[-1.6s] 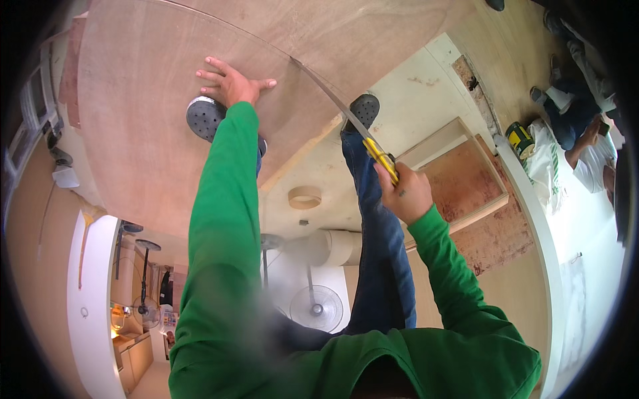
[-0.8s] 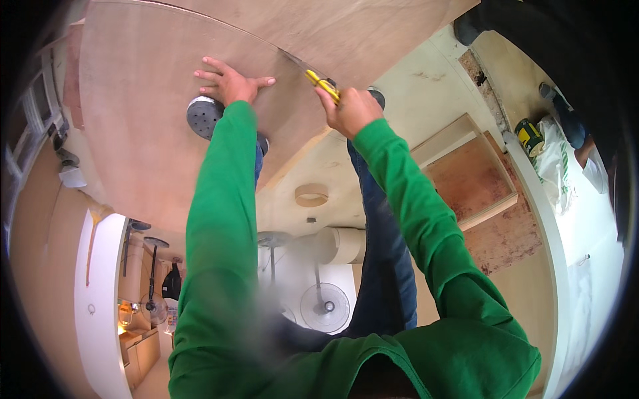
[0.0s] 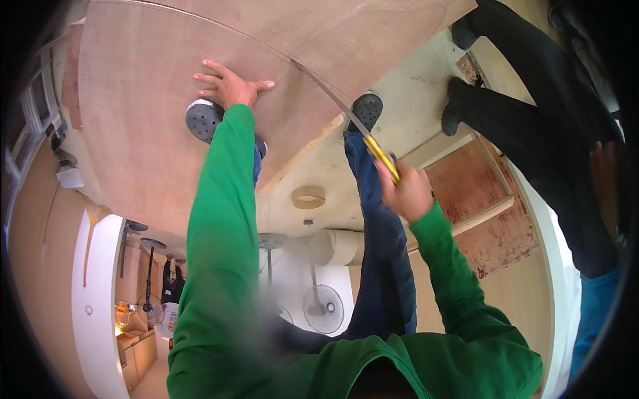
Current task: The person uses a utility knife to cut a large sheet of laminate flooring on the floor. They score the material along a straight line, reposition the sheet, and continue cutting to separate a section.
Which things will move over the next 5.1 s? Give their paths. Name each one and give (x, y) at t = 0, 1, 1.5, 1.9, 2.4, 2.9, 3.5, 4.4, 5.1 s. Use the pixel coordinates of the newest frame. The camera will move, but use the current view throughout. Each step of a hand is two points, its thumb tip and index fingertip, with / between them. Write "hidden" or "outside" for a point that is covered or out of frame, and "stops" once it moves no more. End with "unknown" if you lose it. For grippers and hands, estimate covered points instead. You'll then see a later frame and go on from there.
hand saw with yellow handle: (359, 128) (363, 135) (361, 129) (367, 141) (368, 141) (371, 142) (360, 126) (374, 143) (340, 99)
right hand: (373, 162)/(389, 175) (373, 172)/(392, 184) (373, 167)/(391, 178) (383, 180)/(399, 194) (385, 179)/(399, 192) (388, 182)/(404, 195) (372, 155)/(387, 168) (387, 176)/(403, 191) (347, 122)/(365, 137)

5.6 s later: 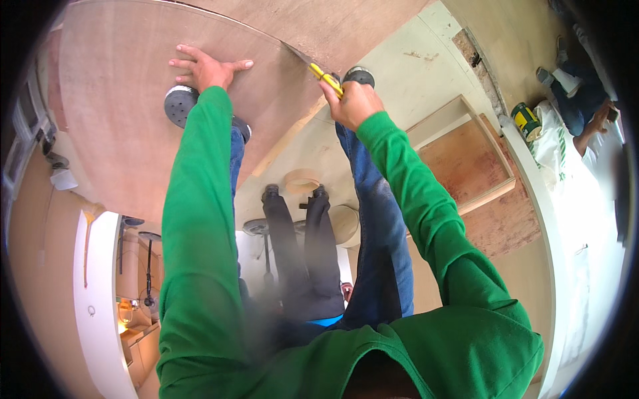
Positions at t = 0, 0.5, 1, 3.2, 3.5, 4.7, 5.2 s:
hand saw with yellow handle: (316, 69) (324, 78) (342, 93) (353, 111) stops
right hand: (324, 92)/(347, 105) (334, 99)/(353, 114) (371, 125)/(388, 115) (475, 192)/(467, 196) (474, 191)/(466, 195) (488, 191)/(477, 192) (468, 200)/(461, 203)

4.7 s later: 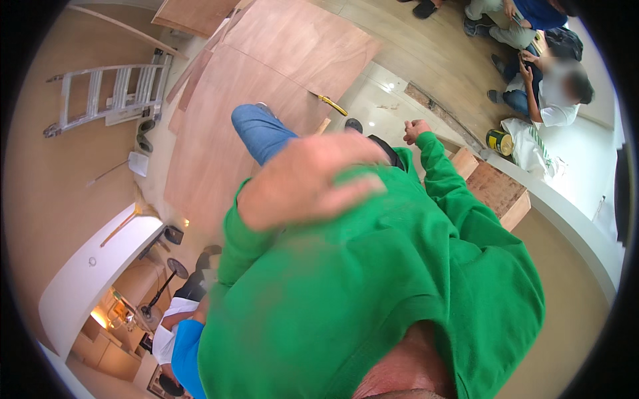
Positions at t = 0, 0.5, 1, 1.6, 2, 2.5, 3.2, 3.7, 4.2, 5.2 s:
left hand: (362, 188)/(365, 165) (251, 140)/(250, 135) (250, 139)/(248, 135) (255, 138)/(255, 136) (254, 140)/(255, 140) (250, 146)/(250, 145) (251, 139)/(251, 138) (248, 145)/(248, 145) (249, 149)/(249, 149) (285, 125)/(281, 123)
right hand: (405, 120)/(405, 131) (400, 135)/(403, 147) (400, 133)/(405, 145) (403, 135)/(403, 144) (401, 139)/(403, 147) (396, 132)/(398, 143) (393, 144)/(398, 149) (392, 142)/(394, 146) (394, 140)/(397, 147) (376, 132)/(385, 142)

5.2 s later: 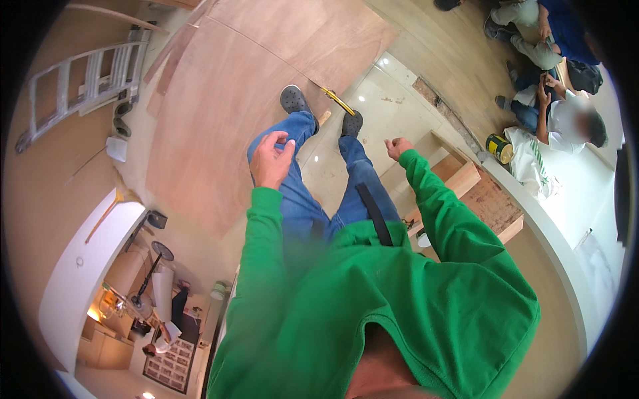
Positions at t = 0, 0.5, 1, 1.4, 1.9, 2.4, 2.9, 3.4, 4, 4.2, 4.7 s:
hand saw with yellow handle: (333, 97) (327, 91) (325, 89) (333, 94) (323, 87) (328, 91) (328, 92) (328, 91) (329, 92) (345, 103) (346, 106)
left hand: (291, 142)/(285, 138) (293, 63)/(289, 61) (303, 101)/(285, 80) (309, 100)/(285, 78) stops
right hand: (385, 140)/(393, 150) (334, 104)/(345, 105) (325, 101)/(335, 112) (340, 115)/(350, 123) (328, 102)/(339, 111) (334, 107)/(344, 115) (335, 108)/(346, 115) (334, 106)/(346, 115) (336, 109)/(347, 117) (359, 127)/(369, 137) (359, 129)/(370, 139)

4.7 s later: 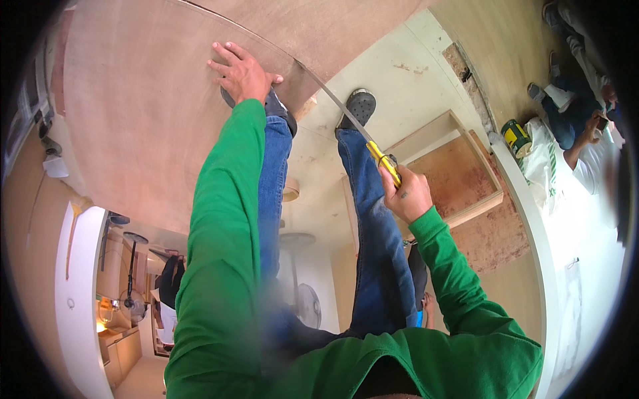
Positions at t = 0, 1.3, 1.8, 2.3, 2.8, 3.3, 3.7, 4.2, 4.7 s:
hand saw with yellow handle: (359, 130) (357, 129) (355, 125) (363, 123) (365, 118) (370, 122) (371, 126) (371, 121) (369, 129)
left hand: (277, 75)/(227, 43) (258, 52)/(231, 39) outside outside outside unknown
right hand: (376, 168)/(392, 180) (370, 164)/(382, 174) (370, 167)/(383, 171) (383, 162)/(396, 166) (378, 144)/(387, 152) (386, 146)/(396, 158) (390, 151)/(397, 165) (384, 146)/(396, 161) (381, 160)/(397, 171)

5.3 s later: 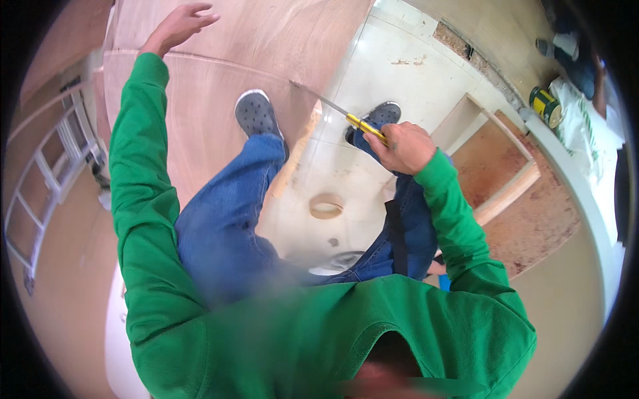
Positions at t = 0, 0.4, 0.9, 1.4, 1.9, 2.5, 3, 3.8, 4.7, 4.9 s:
hand saw with yellow handle: (346, 116) (343, 123) (345, 134) (343, 131) (374, 135) (337, 124) (351, 131) (328, 106) (338, 114) (352, 124)
left hand: (215, 15)/(208, 5) (304, 220)/(287, 145) (371, 138)/(350, 104) (347, 130)/(319, 96) (364, 127)/(331, 94) (333, 161)/(322, 150) (299, 118)/(260, 95) (296, 111)/(268, 95) stops
right hand: (368, 139)/(388, 149) (361, 152)/(374, 151) (341, 146)/(358, 150) (343, 147)/(362, 150) (361, 143)/(377, 149) (354, 146)/(377, 157) (372, 161)/(394, 173) (342, 124)/(364, 135) (359, 136)/(377, 145) (372, 152)/(393, 164)

